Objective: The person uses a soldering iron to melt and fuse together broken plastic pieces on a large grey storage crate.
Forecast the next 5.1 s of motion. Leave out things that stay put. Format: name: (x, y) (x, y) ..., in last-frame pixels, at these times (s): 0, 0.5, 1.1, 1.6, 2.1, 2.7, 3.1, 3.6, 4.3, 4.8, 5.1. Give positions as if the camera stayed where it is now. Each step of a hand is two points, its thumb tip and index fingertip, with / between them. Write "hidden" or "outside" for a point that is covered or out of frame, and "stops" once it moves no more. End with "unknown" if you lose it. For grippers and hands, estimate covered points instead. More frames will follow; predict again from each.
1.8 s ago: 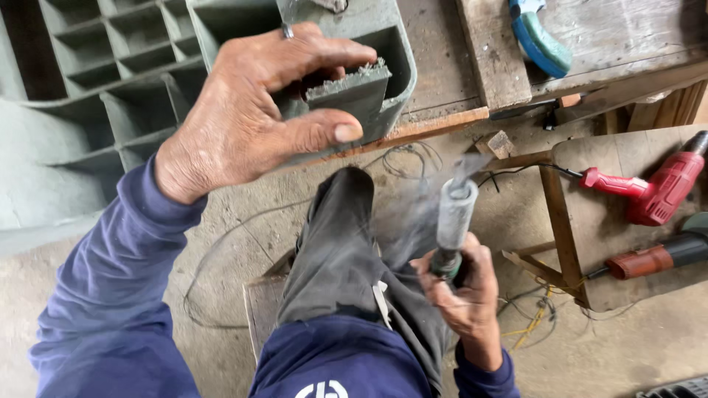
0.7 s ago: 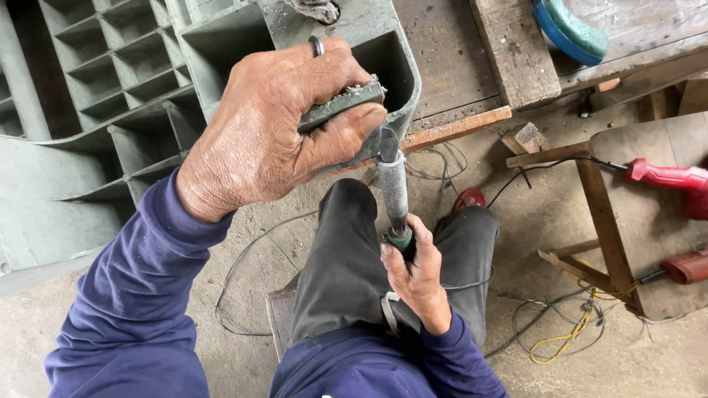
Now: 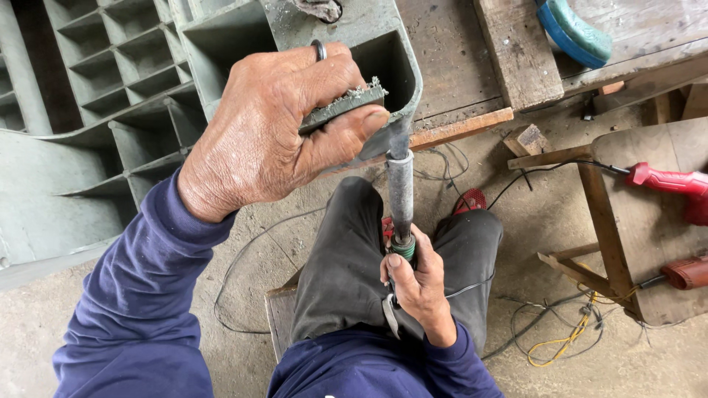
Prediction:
left hand: (381, 126)/(342, 107) (378, 129)/(349, 102) (385, 131)/(348, 107) (384, 129)/(351, 107) (383, 134)/(347, 110) (382, 130)/(349, 101) (384, 136)/(349, 105) (381, 136)/(346, 109) (383, 135)/(357, 103) (378, 138)/(348, 107) (379, 135)/(352, 109)

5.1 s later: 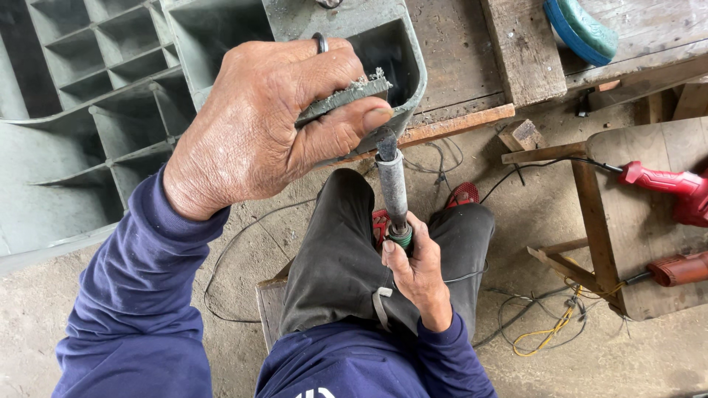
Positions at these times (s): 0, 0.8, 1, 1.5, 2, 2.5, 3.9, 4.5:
soldering iron with green handle: (397, 216) (397, 217) (402, 214) (389, 220) (382, 217) (387, 215) (391, 216) (382, 218)
left hand: (383, 123)/(356, 94) (388, 126)/(355, 89) (389, 123)/(355, 95) (389, 122)/(348, 93) (385, 121)/(348, 91) (390, 126)/(355, 98) (386, 126)/(356, 93) (401, 124)/(362, 97)
right hand: (389, 241)/(397, 211) (388, 242)/(395, 213) (390, 241)/(398, 212) (381, 246)/(383, 217) (375, 242)/(384, 211) (376, 236)/(389, 210) (381, 241)/(386, 213) (373, 239)/(384, 214)

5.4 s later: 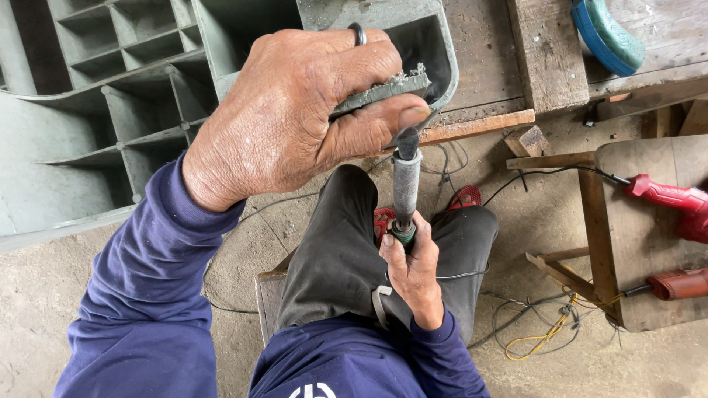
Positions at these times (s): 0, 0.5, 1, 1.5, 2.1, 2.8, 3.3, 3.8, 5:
soldering iron with green handle: (404, 213) (401, 216) (382, 215) (379, 217) (379, 215) (385, 229) (392, 214) (391, 214) (384, 216)
left hand: (420, 119)/(385, 84) (362, 114)/(361, 73) (355, 130)/(358, 75) (356, 127)/(358, 75) (352, 134)/(357, 76) (352, 132)/(355, 76) (353, 133)/(361, 80) (354, 136)/(355, 83) (346, 140)/(351, 87)
right hand: (388, 235)/(398, 211) (390, 241)/(397, 211) (372, 241)/(379, 213) (370, 237)/(381, 210) (368, 237)/(380, 215) (375, 253)/(384, 224) (378, 231)/(386, 212) (379, 236)/(391, 209) (373, 234)/(386, 213)

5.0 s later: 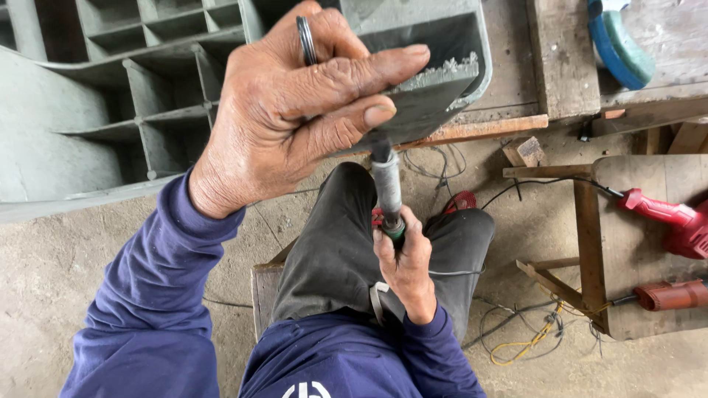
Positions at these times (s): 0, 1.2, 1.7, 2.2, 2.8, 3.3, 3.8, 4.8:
soldering iron with green handle: (391, 211) (517, 242) (535, 121) outside outside outside outside outside
left hand: (383, 122)/(398, 66) (379, 107)/(375, 70) outside (359, 13)/(391, 62) (388, 39)/(392, 80) (380, 36)/(367, 75) (376, 30)/(374, 71) (390, 33)/(379, 73)
right hand: (378, 229)/(393, 208) (514, 298)/(526, 247) (573, 187)/(554, 134) outside outside outside outside outside

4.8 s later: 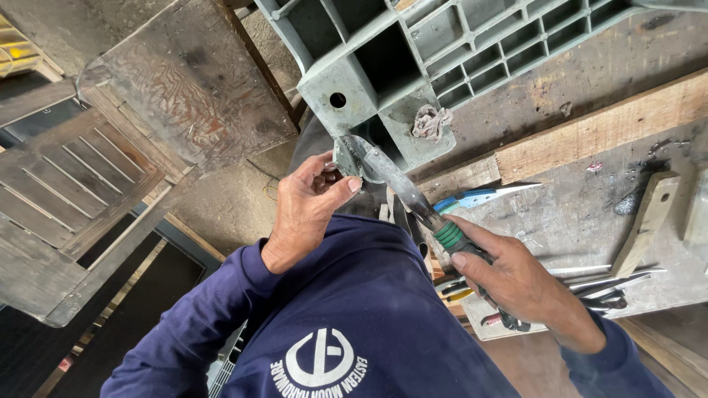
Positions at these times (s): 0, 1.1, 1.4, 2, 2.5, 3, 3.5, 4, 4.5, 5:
soldering iron with green handle: (428, 216) (433, 201) (435, 201) (447, 182) (444, 202) (456, 209) (429, 203) (432, 201) (436, 199) (430, 202)
left hand: (356, 180)/(346, 152) (366, 182)/(354, 152) (367, 182)/(356, 152) (365, 183)/(354, 155) (373, 192)/(358, 166) (358, 179)/(350, 147) (355, 182)/(341, 150) stops
right hand: (457, 259)/(445, 221) (465, 260)/(460, 200) (465, 262)/(464, 204) (495, 228)/(474, 184) (476, 253)/(472, 206) (473, 255)/(477, 218) (464, 236)/(447, 206) (464, 218)/(448, 208) (468, 212)/(452, 211) (468, 212)/(464, 247)

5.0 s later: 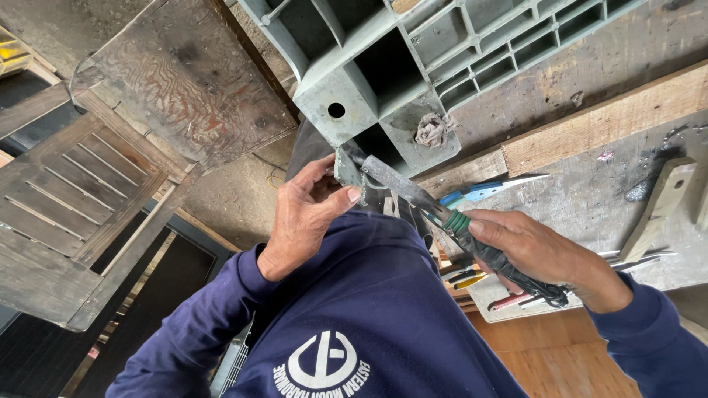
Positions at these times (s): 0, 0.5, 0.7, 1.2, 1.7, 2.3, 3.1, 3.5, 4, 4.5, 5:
soldering iron with green handle: (434, 208) (440, 199) (439, 200) (441, 203) (438, 205) (432, 204) (446, 204) (445, 206) (446, 206) (441, 204) (448, 199)
right hand: (473, 221)/(468, 253) (477, 212)/(457, 222) (474, 214)/(462, 229) (474, 216)/(475, 235) (469, 225)/(456, 215) (474, 217)/(474, 250) (485, 214)/(481, 240) (478, 222)/(470, 230) (475, 224)/(464, 222) (468, 226)/(459, 216) (480, 220)/(476, 223)

